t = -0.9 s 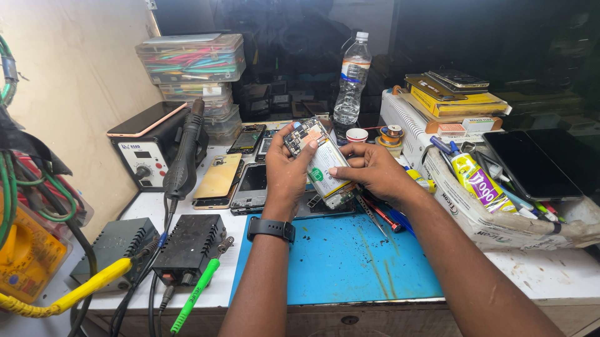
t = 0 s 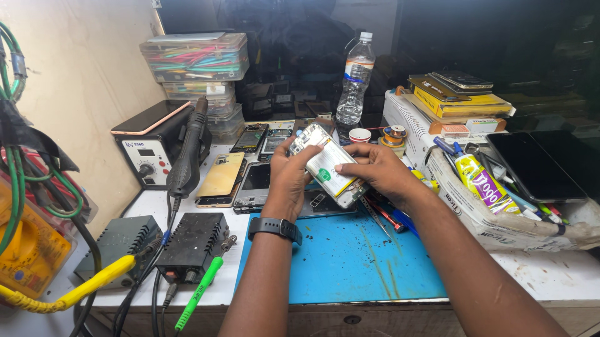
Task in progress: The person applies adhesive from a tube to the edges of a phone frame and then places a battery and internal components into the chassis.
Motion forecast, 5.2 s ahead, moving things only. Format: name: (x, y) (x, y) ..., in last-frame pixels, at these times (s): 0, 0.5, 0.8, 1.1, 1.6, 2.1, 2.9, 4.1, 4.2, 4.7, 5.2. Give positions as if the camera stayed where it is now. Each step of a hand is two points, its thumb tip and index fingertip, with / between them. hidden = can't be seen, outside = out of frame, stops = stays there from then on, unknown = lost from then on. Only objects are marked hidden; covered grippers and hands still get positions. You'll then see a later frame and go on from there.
open phone chassis with white battery: (328, 166) (353, 161) (353, 162) (340, 157) (327, 165) (278, 156) (287, 156) (294, 157) stops
bunch of colored rubber bands: hidden hidden hidden hidden hidden hidden hidden outside (516, 253) (409, 223) (409, 223)
left hand: (319, 148)/(294, 138) (342, 154)/(342, 148) (348, 159)/(346, 149) (335, 147)/(334, 142) (330, 152)/(347, 156) (286, 146)/(305, 141) (293, 148)/(310, 145) (298, 148)/(315, 147) stops
right hand: (339, 170)/(335, 157) (359, 145)/(372, 121) (353, 146)/(362, 127) (354, 144)/(353, 140) (359, 159)/(368, 138) outside outside outside (526, 249)/(523, 240) (436, 193)/(435, 179) (417, 222)/(408, 212)

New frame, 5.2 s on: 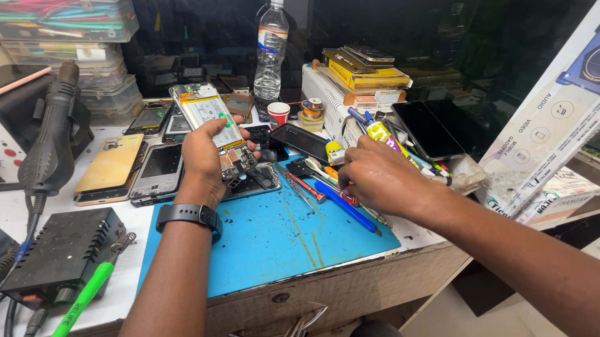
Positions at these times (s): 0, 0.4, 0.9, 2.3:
open phone chassis with white battery: (215, 129) (225, 131) (269, 141) (262, 119)
single red rubber band: hidden hidden (308, 134) (303, 111)
left hand: (221, 119)/(241, 116) (231, 117)/(255, 116) (274, 134)/(300, 139) (263, 140)/(285, 99)
right hand: (348, 190)/(339, 182) (346, 151)/(352, 148) (317, 132)/(318, 135) (476, 27)/(359, 74)

